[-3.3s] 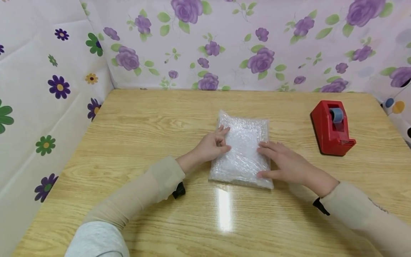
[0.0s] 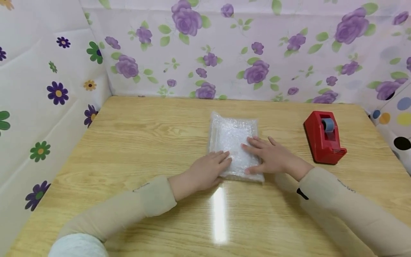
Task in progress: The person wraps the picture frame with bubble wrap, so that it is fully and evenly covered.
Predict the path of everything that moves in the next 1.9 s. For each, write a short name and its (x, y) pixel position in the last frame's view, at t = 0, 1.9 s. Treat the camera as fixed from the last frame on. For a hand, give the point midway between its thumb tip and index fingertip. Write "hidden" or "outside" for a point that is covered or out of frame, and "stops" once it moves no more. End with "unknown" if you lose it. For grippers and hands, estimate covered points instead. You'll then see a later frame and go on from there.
right hand: (240, 157) (330, 139)

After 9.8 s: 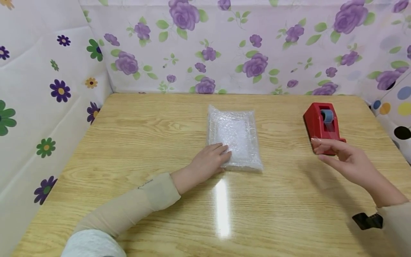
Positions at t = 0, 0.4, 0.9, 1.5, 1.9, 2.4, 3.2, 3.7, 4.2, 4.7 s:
strip of clear tape: (313, 141) (296, 142) (281, 141) (261, 140) (254, 141) (243, 137) (226, 134) (217, 135) stops
right hand: (311, 150) (294, 148) (278, 145) (256, 134) (251, 142) (242, 136) (224, 132) (214, 132) stops

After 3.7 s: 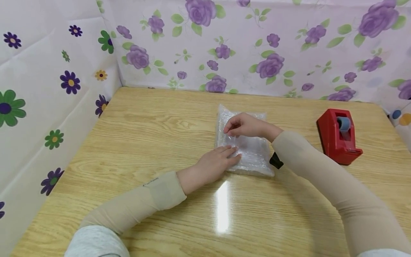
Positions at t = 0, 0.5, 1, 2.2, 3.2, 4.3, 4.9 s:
right hand: (224, 134) (225, 133) (226, 134) (230, 136) (239, 138) (236, 143) (230, 143)

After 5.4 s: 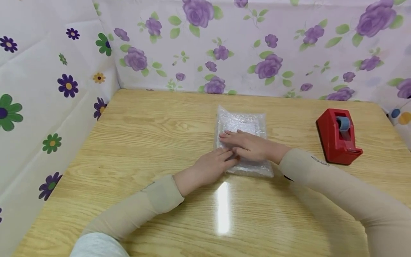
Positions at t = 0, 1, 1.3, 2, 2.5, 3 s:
left hand: (231, 162) (230, 162) (230, 163) (236, 151) (231, 149) unknown
right hand: (223, 143) (220, 141) (220, 140) (238, 139) (242, 147) unknown

